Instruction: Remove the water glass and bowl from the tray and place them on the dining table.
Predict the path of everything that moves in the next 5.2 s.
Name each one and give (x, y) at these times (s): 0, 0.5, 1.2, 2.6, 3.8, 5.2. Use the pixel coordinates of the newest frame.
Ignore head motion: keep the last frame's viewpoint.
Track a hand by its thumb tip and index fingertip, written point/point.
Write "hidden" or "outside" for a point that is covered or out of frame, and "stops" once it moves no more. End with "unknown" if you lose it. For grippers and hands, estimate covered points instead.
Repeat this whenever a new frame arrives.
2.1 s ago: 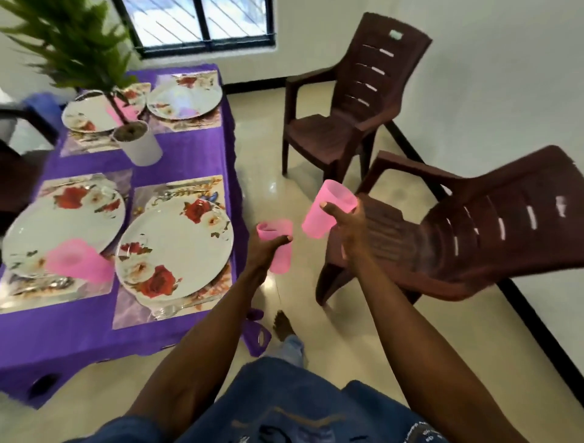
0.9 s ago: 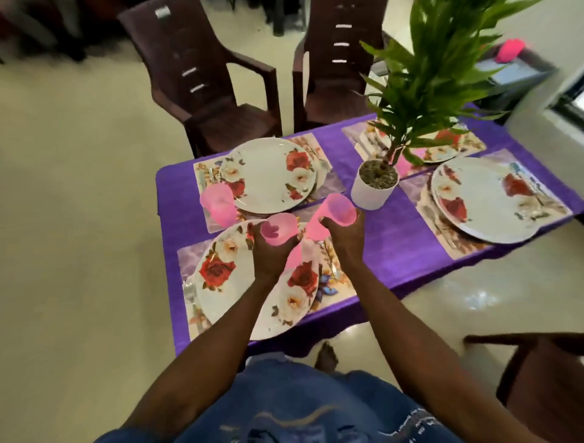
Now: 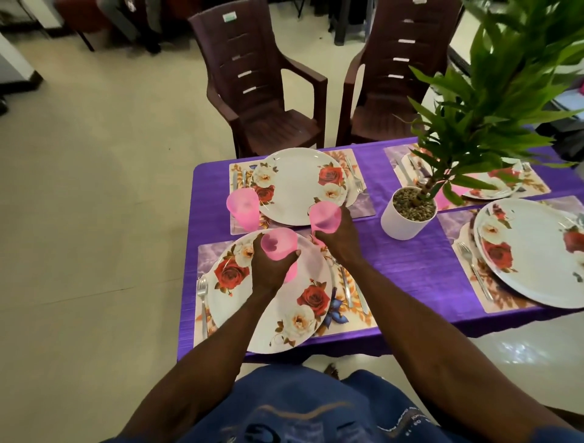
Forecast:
translucent pink plastic cup: (281, 250) (289, 261) (435, 265) outside (583, 187) (583, 187)
left hand: (300, 250)/(273, 235) (306, 260)/(277, 239) (457, 273)/(436, 247) (554, 210)/(551, 221) (579, 205)/(579, 214) outside
right hand: (315, 231)/(328, 213) (338, 245)/(362, 223) (458, 280)/(453, 261) outside outside outside

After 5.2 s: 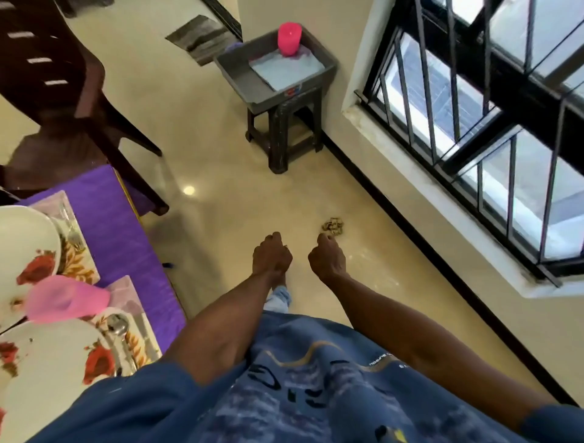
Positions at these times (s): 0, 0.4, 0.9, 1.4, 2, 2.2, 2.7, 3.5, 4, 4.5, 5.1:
bright pink plastic bowl: (289, 36) (289, 36) (289, 36) (289, 36) (289, 36) (289, 36) (289, 34) (243, 6) (171, 34) (84, 76) outside
bright pink plastic bowl: hidden hidden hidden hidden hidden hidden hidden hidden hidden (97, 89) (26, 121)
left hand: (283, 246)/(278, 241) (256, 144)/(251, 139) (244, 95)/(242, 90) (261, 26)/(261, 29) (268, 30)/(268, 32) (274, 24)/(274, 30) (279, 22)/(280, 30) outside/(238, 5) (149, 20)/(170, 41) (56, 63)/(86, 92) outside/(19, 135)
right hand: (319, 249)/(321, 245) (297, 148)/(298, 143) (277, 91)/(278, 90) (290, 37)/(289, 36) (291, 31)/(293, 37) (292, 32)/(293, 42) (290, 40)/(293, 41) outside/(256, 4) (177, 19)/(181, 19) (82, 58)/(85, 65) outside/(0, 97)

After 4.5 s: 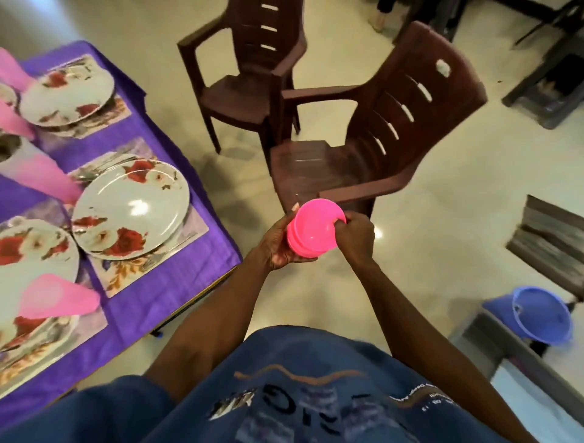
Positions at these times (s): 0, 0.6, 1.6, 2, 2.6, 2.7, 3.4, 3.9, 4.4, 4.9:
bright pink plastic bowl: (319, 224) (247, 173) (143, 166) (108, 181) (94, 187) stops
bright pink plastic bowl: (306, 241) (244, 198) (125, 221) (115, 217) (102, 205) (102, 206) (116, 189) (120, 126) (98, 82) (80, 65)
left hand: (304, 209)/(312, 224) (227, 182)/(240, 191) (107, 225)/(118, 232) (97, 220)/(103, 226) (81, 198)/(90, 219) (81, 197)/(91, 220) (95, 175)/(108, 200) (100, 116)/(112, 131) (78, 79)/(93, 91) (62, 63)/(81, 83)
right hand: (339, 218)/(338, 218) (262, 164)/(263, 171) (158, 160)/(159, 160) (121, 168)/(120, 168) (106, 169)/(104, 174) (102, 168)/(100, 172) (96, 156)/(106, 162) (95, 116)/(106, 119) (93, 72)/(95, 66) (74, 51)/(78, 56)

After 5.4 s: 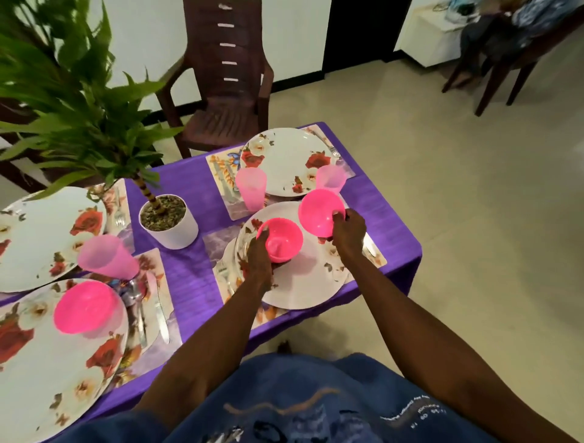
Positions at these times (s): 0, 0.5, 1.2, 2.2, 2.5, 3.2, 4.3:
bright pink plastic bowl: (321, 213) (310, 221) (314, 217) stops
bright pink plastic bowl: (280, 239) (273, 237) (281, 239) (340, 250) (390, 229) (516, 178) (384, 79)
left hand: (268, 225)/(265, 228) (262, 229)/(257, 233) (269, 230)/(263, 232) (335, 233)/(337, 235) (382, 213)/(383, 218) (511, 159)/(506, 169) (374, 67)/(373, 80)
right hand: (339, 213)/(335, 217) (325, 232)/(325, 224) (326, 219)/(331, 218) (363, 231)/(365, 243) (411, 222)/(406, 232) (548, 163)/(539, 181) (391, 71)/(397, 72)

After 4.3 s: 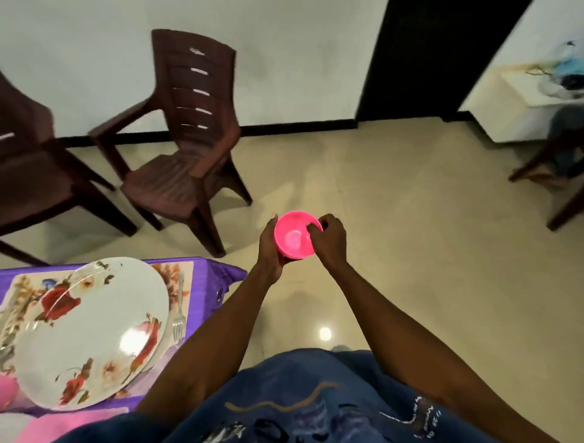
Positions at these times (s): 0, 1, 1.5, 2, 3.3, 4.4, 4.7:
bright pink plastic bowl: (297, 234) (213, 180) (121, 217) (91, 292) (30, 347) (35, 345) (35, 345)
bright pink plastic bowl: hidden hidden hidden hidden (76, 326) outside outside
left hand: (278, 216)/(290, 223) (190, 173)/(205, 174) (88, 211)/(107, 211) (53, 302)/(69, 310) (81, 355)/(80, 351) outside outside
right hand: (311, 226)/(318, 231) (212, 162)/(217, 160) (125, 203)/(123, 196) (75, 274)/(77, 273) outside/(4, 325) outside outside

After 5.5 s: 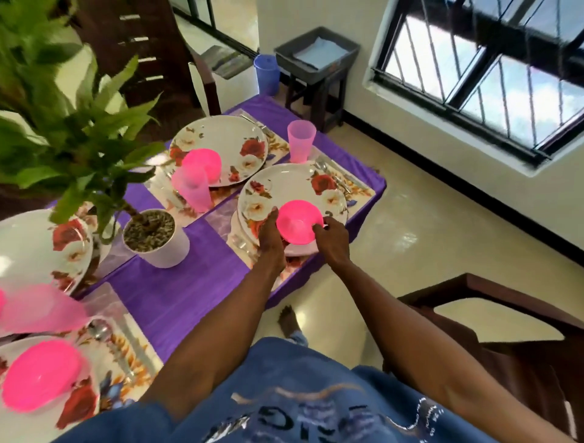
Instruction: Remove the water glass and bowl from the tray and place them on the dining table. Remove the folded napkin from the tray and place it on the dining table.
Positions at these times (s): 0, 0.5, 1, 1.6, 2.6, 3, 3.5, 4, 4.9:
bright pink plastic bowl: (299, 222) (305, 179) (299, 172) (301, 171) (302, 170) (302, 170) (302, 170) (302, 170) hidden
left hand: (279, 204)/(281, 214) (281, 195)/(283, 199) (282, 192)/(285, 194) (286, 190)/(290, 191) (303, 172)/(306, 180) (347, 151)/(347, 156) (400, 129)/(399, 135) (411, 119)/(408, 123) (317, 54)/(314, 54)
right hand: (315, 223)/(320, 218) (316, 184)/(321, 172) (313, 175)/(311, 174) (316, 173)/(313, 180) (330, 169)/(329, 173) (366, 148)/(362, 153) (423, 122)/(419, 128) (436, 111)/(431, 116) (337, 50)/(335, 52)

